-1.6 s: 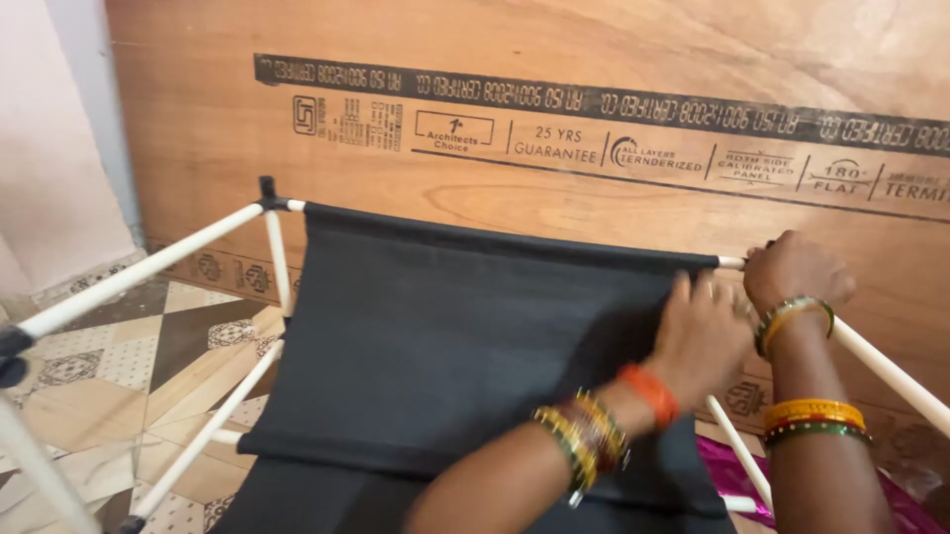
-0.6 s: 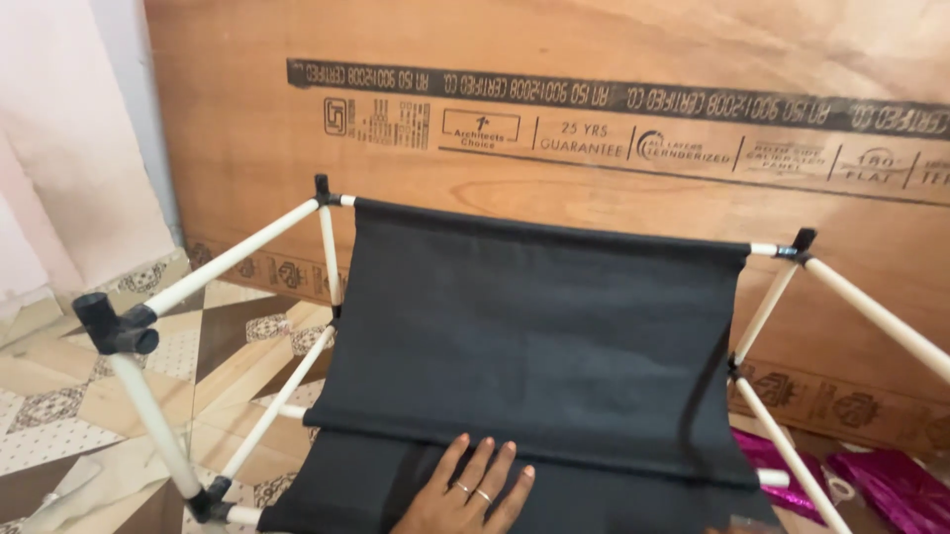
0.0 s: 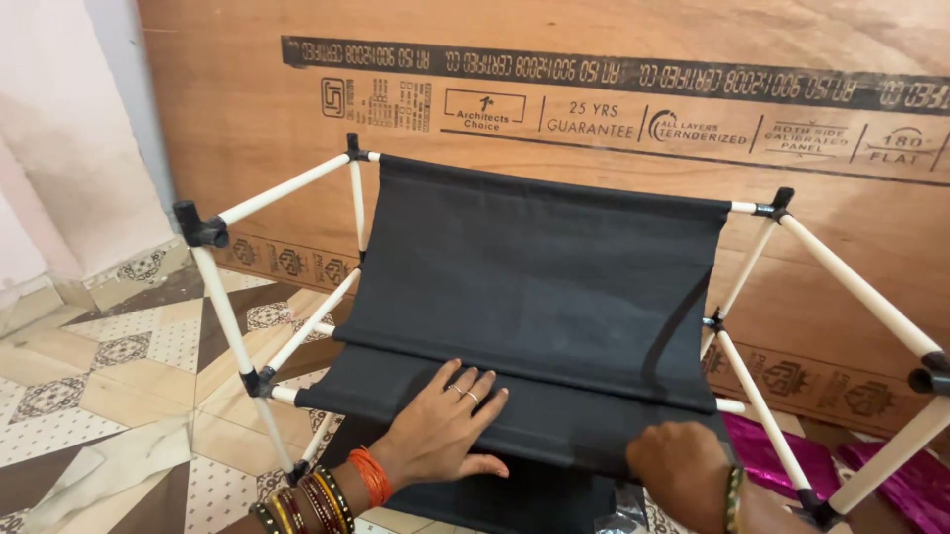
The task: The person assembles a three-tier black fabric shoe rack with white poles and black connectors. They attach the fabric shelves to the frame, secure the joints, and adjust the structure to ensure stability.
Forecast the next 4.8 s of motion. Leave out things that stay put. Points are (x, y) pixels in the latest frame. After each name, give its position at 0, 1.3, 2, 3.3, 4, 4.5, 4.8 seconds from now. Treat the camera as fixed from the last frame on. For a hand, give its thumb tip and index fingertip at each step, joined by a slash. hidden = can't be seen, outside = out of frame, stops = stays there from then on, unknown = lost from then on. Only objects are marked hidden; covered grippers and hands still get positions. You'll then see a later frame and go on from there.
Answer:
black fabric shelf with white pole: (534, 282) (546, 277) (544, 253) (527, 243) (525, 244) (541, 233) (537, 233)
shoe rack with white pole frame: (527, 378) (534, 380) (533, 369) (547, 388) (547, 393) (546, 381) (549, 378)
left hand: (505, 474)/(498, 391) (728, 421)/(745, 395) (789, 348)/(801, 323) (795, 361)/(791, 347) (772, 353)/(782, 343) (755, 345)/(755, 306) (764, 346)/(757, 323)
right hand: (653, 470)/(657, 473) (937, 339)/(911, 353) (867, 266)/(861, 325) (861, 253)/(810, 301) (852, 262)/(815, 310) (866, 294)/(791, 320) (825, 273)/(795, 317)

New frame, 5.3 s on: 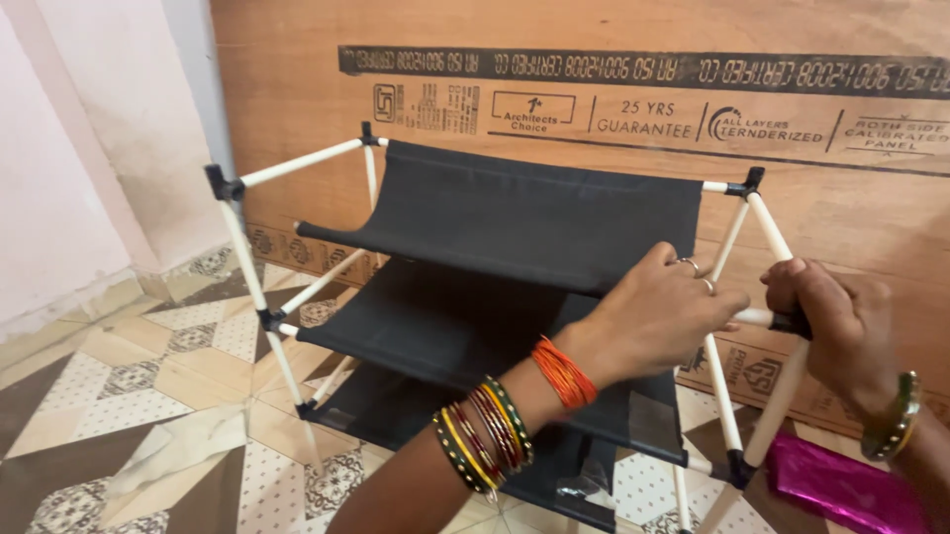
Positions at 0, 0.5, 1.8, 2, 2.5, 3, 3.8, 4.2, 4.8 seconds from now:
black fabric shelf with white pole: (527, 220) (565, 236) (554, 235) (559, 233) (552, 223) (559, 237) (515, 233) (504, 220) (492, 219)
shoe rack with white pole frame: (497, 329) (501, 332) (471, 333) (471, 333) (471, 333) (471, 333) (437, 337) (437, 326) (438, 325)
left hand: (734, 330)/(724, 315) (402, 217)/(390, 186) (336, 231)/(356, 240) (351, 230)/(372, 234) (364, 222)/(393, 225) (416, 275)/(435, 280) (254, 223)/(270, 205) (274, 205)/(285, 184) (287, 205)/(297, 192)
right hand: (808, 263)/(779, 307) (751, 303)/(747, 299) (742, 358)/(757, 338) (726, 367)/(749, 349) (569, 284)/(607, 256) (314, 255)/(330, 244) (304, 241)/(308, 236) (317, 239)/(315, 225) (319, 230)/(323, 233)

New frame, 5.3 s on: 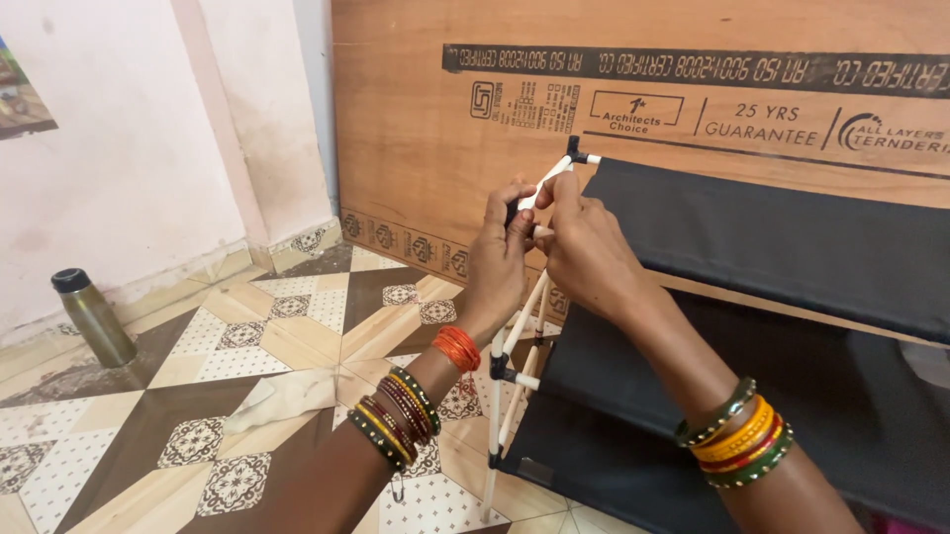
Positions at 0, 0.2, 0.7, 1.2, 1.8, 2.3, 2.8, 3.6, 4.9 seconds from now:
black fabric shelf with white pole: (787, 245) (794, 250) (824, 258) (785, 233) (800, 238) (797, 242) (792, 238) (777, 239) (775, 234)
shoe rack with white pole frame: (750, 371) (758, 379) (775, 390) (748, 367) (765, 374) (747, 363) (751, 366) (737, 365) (737, 367)
left hand: (530, 208)/(531, 186) (525, 216)/(527, 188) (487, 213)/(478, 201) (525, 174)/(502, 169) (535, 181)/(520, 179) (585, 243)/(602, 206) (582, 237)/(599, 208) (624, 244)/(638, 220) (594, 233)/(606, 218)
right hand: (542, 231)/(546, 196) (551, 239)/(544, 201) (667, 287)/(686, 195) (899, 348)/(920, 284) outside outside outside (926, 315)/outside outside

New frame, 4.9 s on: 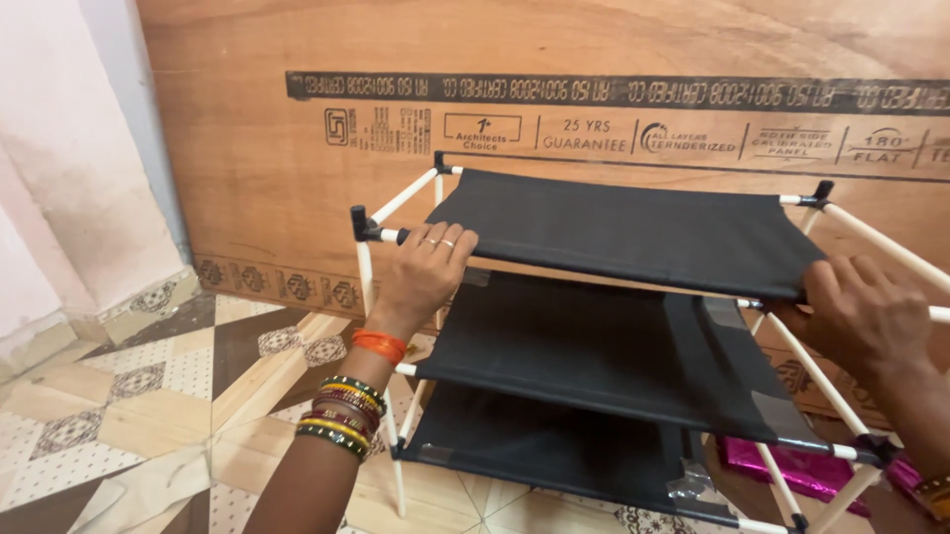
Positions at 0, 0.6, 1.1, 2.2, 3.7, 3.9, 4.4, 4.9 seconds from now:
left hand: (457, 249)/(466, 234) (446, 262)/(429, 215) (360, 210)/(368, 209) (382, 224)/(386, 230) (397, 348)/(390, 376) (396, 348)/(395, 371) (400, 319)/(372, 326) (437, 253)/(390, 209)
right hand: (764, 308)/(829, 306) (745, 306)/(772, 272) (561, 288)/(568, 249) (412, 246)/(419, 247) (418, 389)/(434, 383) (416, 389)/(431, 384) (418, 399)/(432, 376) (602, 310)/(611, 288)

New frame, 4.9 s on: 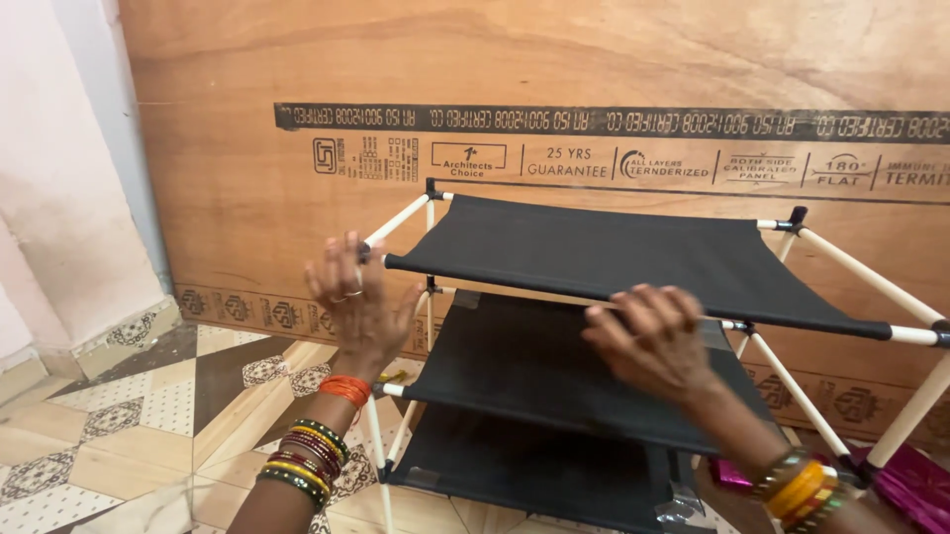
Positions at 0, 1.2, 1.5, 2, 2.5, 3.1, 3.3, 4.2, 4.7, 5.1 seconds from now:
left hand: (423, 282)/(376, 240) (411, 291)/(392, 245) (428, 293)/(403, 245) (486, 293)/(463, 268) (488, 280)/(461, 264) (458, 291)/(433, 259) (416, 219)/(409, 221) (443, 237)/(406, 252) (499, 354)/(489, 290) (509, 485)/(524, 468)
right hand: (587, 334)/(594, 311) (769, 332)/(844, 335) (770, 322)/(826, 300) (736, 317)/(789, 322) (736, 311)/(793, 319) (819, 250)/(847, 268) (817, 261)/(869, 292) (817, 258)/(898, 267) (740, 382)/(746, 343) (660, 528)/(658, 510)

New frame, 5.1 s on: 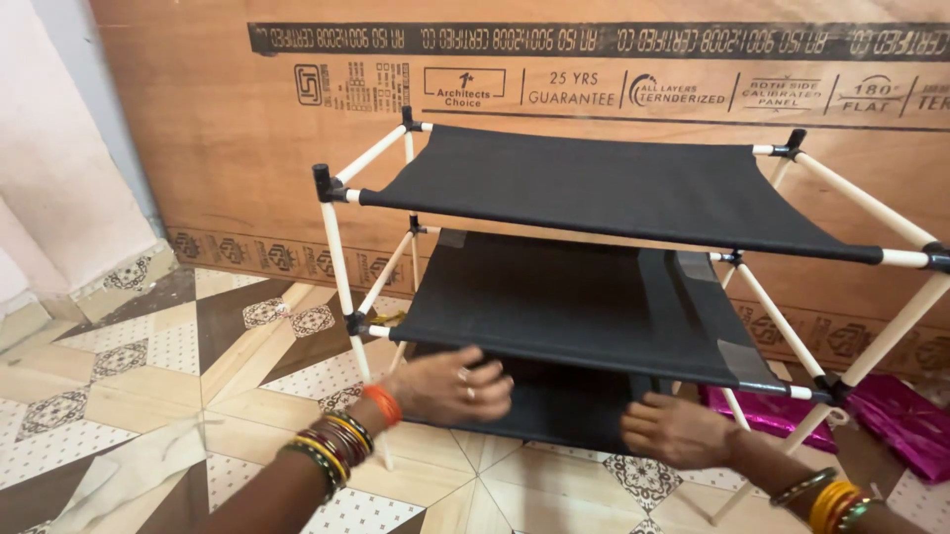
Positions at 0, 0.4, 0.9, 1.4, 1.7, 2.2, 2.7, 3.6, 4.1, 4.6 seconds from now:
left hand: (486, 413)/(502, 396) (478, 444)/(486, 411) (488, 458)/(500, 417) (494, 400)/(482, 367) (484, 403)/(474, 362) (502, 368)/(482, 341) (520, 366)/(495, 339) (486, 348)/(461, 321) (468, 360)/(446, 330) (522, 401)/(506, 380)
right hand: (635, 448)/(634, 432) (636, 476)/(630, 427) (631, 474)/(611, 427) (513, 419)/(519, 376) (546, 409)/(562, 387) (568, 368)/(594, 353) (550, 381)/(575, 361) (590, 390)/(613, 366) (589, 383)/(608, 356) (511, 430)/(522, 397)

